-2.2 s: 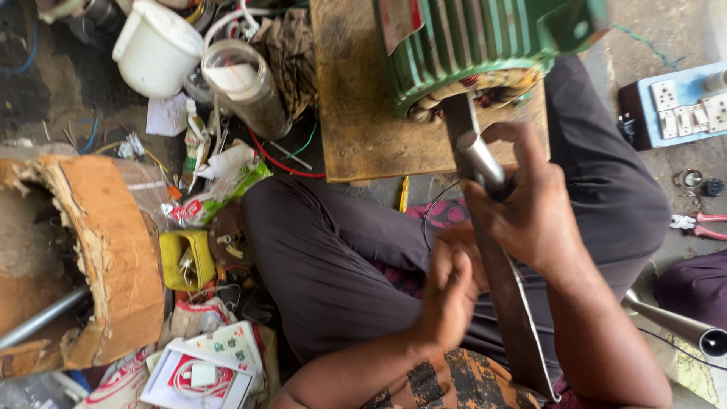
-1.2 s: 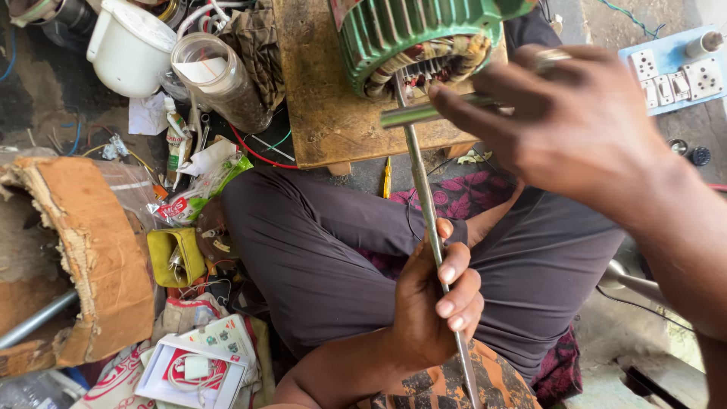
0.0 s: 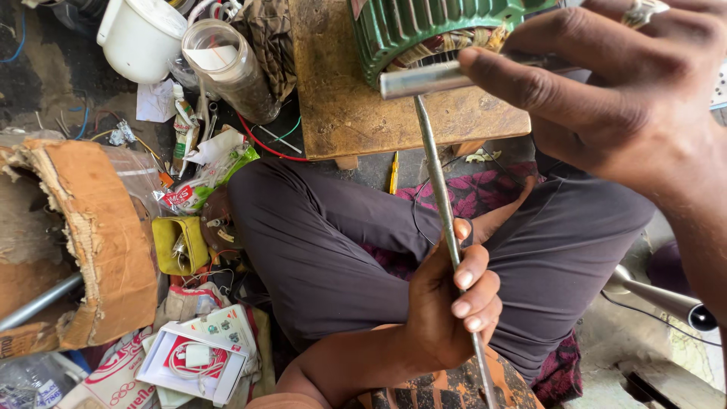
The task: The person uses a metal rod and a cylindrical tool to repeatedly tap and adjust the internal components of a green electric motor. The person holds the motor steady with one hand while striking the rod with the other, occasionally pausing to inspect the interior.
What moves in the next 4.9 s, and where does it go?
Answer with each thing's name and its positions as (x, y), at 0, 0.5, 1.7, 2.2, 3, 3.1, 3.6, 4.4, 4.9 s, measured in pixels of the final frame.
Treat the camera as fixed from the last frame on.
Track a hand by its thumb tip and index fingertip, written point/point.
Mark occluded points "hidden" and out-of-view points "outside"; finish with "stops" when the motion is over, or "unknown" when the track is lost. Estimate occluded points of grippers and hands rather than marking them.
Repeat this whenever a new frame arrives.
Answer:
flat dark metal bar: (448, 227) (454, 227) (486, 219) (478, 211) (478, 217) (479, 216) (420, 241) (339, 223) (363, 224)
short shiny steel cylinder: (466, 74) (473, 90) (515, 119) (489, 137) (486, 135) (489, 136) (474, 134) (444, 106) (441, 98)
left hand: (446, 238)/(462, 231) (452, 237)/(469, 230) (478, 231)/(501, 220) (474, 215)/(493, 224) (473, 214)/(491, 228) (475, 217)/(491, 230) (429, 267)/(436, 264) (361, 231)/(370, 225) (384, 233)/(377, 243)
right hand: (542, 69)/(477, 67) (521, 99)/(471, 84) (540, 128)/(533, 105) (506, 147)/(498, 128) (501, 145)/(496, 127) (504, 145)/(501, 128) (471, 160)/(483, 108) (439, 114)/(445, 73) (436, 111)/(448, 73)

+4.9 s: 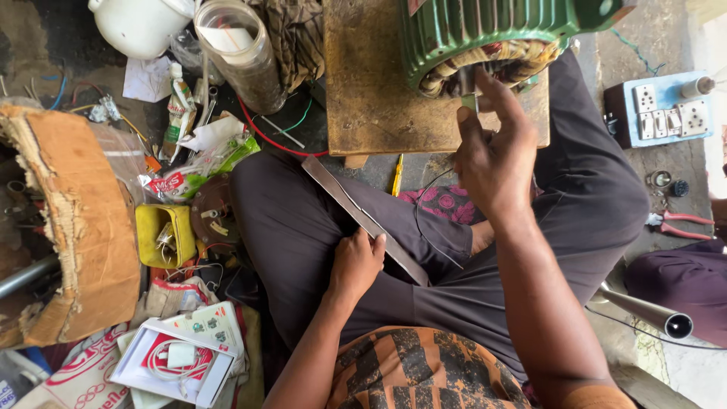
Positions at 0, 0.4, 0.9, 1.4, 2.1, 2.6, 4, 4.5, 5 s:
flat dark metal bar: (363, 223) (373, 229) (383, 234) stops
short shiny steel cylinder: (469, 102) (471, 106) (500, 122) (491, 120) (501, 97) (512, 87) (484, 111) (474, 111) (471, 108)
left hand: (385, 234)/(376, 243) (388, 218)/(376, 226) (458, 85)/(396, 30) (465, 128)/(458, 73) (457, 115)/(460, 77) (456, 121)/(454, 95) (459, 93)/(405, 26) stops
right hand: (463, 115)/(478, 78) (464, 120)/(487, 72) (491, 160)/(507, 110) (487, 151)/(499, 97) (526, 127)/(512, 102) (562, 103)/(527, 94) (484, 139)/(494, 91) (473, 139)/(486, 90) (468, 130)/(489, 80)

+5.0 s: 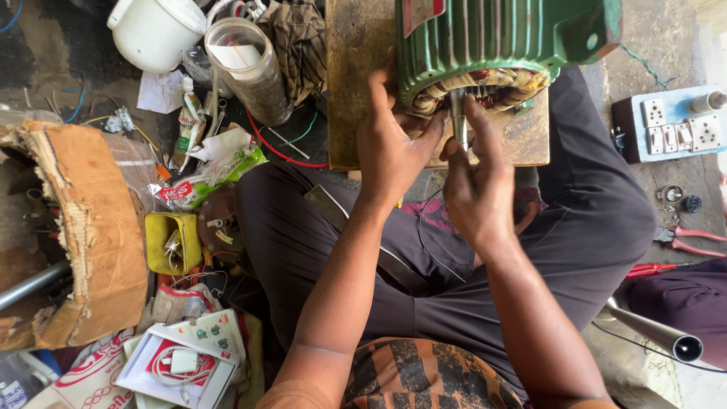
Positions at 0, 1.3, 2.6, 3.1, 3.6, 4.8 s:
flat dark metal bar: (384, 257) (384, 257) (445, 237) (446, 234) (442, 235) (465, 239)
short shiny steel cylinder: (460, 127) (373, 253) (477, 239) (511, 189) (477, 178) (503, 147)
left hand: (445, 113)/(393, 53) (341, 249)/(319, 235) (440, 273)/(452, 264) (443, 269)/(453, 268) (435, 275)/(452, 272) (441, 267)/(467, 258)
right hand: (457, 148)/(476, 101) (378, 264)/(384, 250) (448, 232)/(466, 194) (504, 210)/(521, 184) (486, 203)/(489, 170) (532, 174)/(523, 143)

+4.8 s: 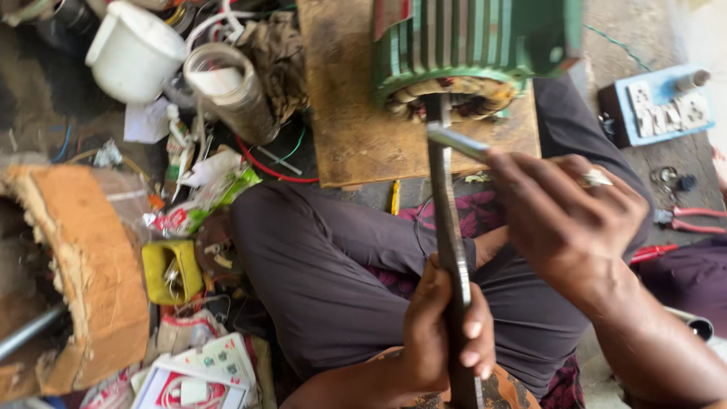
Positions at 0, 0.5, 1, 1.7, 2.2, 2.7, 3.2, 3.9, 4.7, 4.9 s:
flat dark metal bar: (450, 244) (465, 245) (458, 243) stops
short shiny steel cylinder: (477, 151) (483, 161) (477, 161) (475, 160) (474, 160) (475, 160) (474, 161) (475, 161) (487, 156) (512, 158)
left hand: (433, 272)/(458, 260) (454, 275)/(466, 292) (447, 273)/(465, 280) (447, 269)/(465, 276) (449, 268)/(469, 277) (449, 268)/(472, 268) (447, 267)/(475, 260) (448, 269)/(473, 268) (445, 268)/(473, 259) (445, 268)/(467, 267)
right hand: (509, 175)/(495, 146) (495, 182)/(496, 160) (492, 183)/(490, 159) (492, 185)/(487, 158) (490, 183)/(487, 158) (490, 180)/(489, 158) (487, 182)/(487, 159) (486, 181)/(487, 159) (505, 171)/(505, 148) (518, 173)/(531, 152)

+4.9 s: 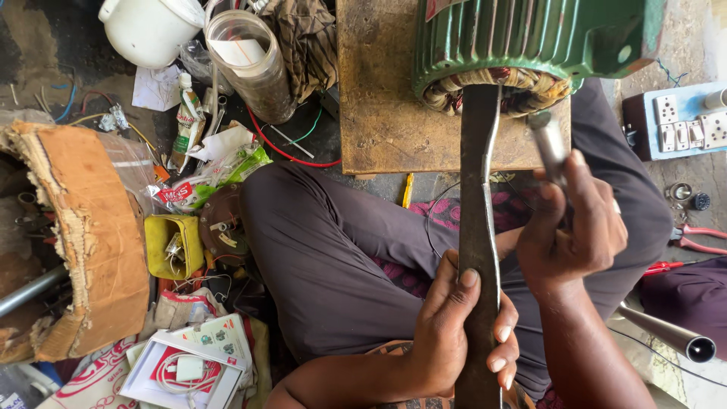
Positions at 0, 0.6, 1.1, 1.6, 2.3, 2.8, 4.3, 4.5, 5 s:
flat dark metal bar: (477, 241) (473, 241) (477, 239) (476, 241) (477, 240) (474, 245) (441, 252) (445, 251) (449, 251)
short shiny steel cylinder: (553, 159) (553, 163) (512, 157) (511, 160) (512, 158) (531, 168) (481, 161) (486, 155) (490, 155)
left hand: (467, 267)/(488, 268) (457, 267)/(484, 265) (465, 262)/(479, 282) (466, 266)/(479, 283) (465, 266)/(475, 275) (462, 273)/(474, 277) (435, 279)/(452, 287) (439, 274)/(452, 287) (440, 265)/(458, 273)
right hand: (556, 176)/(576, 155) (545, 176)/(576, 149) (514, 173)/(527, 144) (512, 176)/(524, 151) (515, 178)/(527, 149) (525, 184)/(538, 159) (511, 195)/(490, 151) (517, 193)/(489, 145) (514, 191)/(496, 141)

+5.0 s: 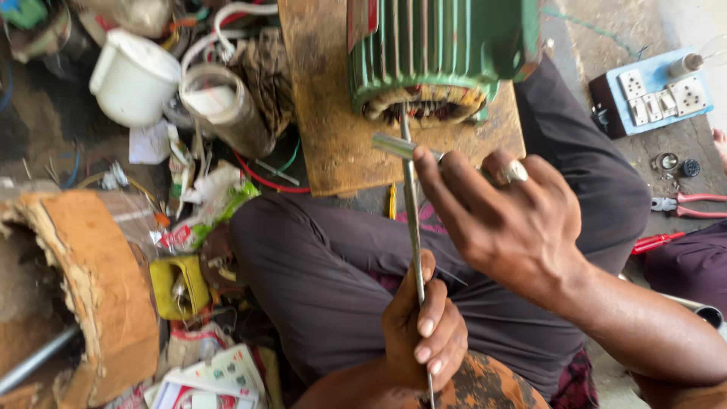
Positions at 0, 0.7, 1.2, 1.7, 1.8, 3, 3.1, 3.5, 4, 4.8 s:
flat dark metal bar: (416, 250) (439, 244) (437, 242) stops
short shiny steel cylinder: (423, 157) (450, 167) (445, 168) (445, 170) (444, 169) (448, 169) (449, 168) (457, 159) (449, 156) (478, 160)
left hand: (411, 265)/(425, 270) (428, 271)/(452, 260) (426, 270)/(446, 270) (427, 269)/(443, 276) (426, 269)/(443, 275) (428, 269)/(451, 266) (426, 268)/(451, 270) (430, 268)/(446, 273) (420, 268)/(437, 274) (424, 269)/(437, 272)
right hand: (454, 186)/(422, 143) (462, 188)/(462, 161) (457, 185)/(454, 161) (455, 188)/(454, 165) (454, 189)/(453, 163) (455, 186)/(457, 162) (458, 186)/(460, 163) (464, 183)/(469, 156) (469, 174)/(469, 159) (477, 176)/(487, 150)

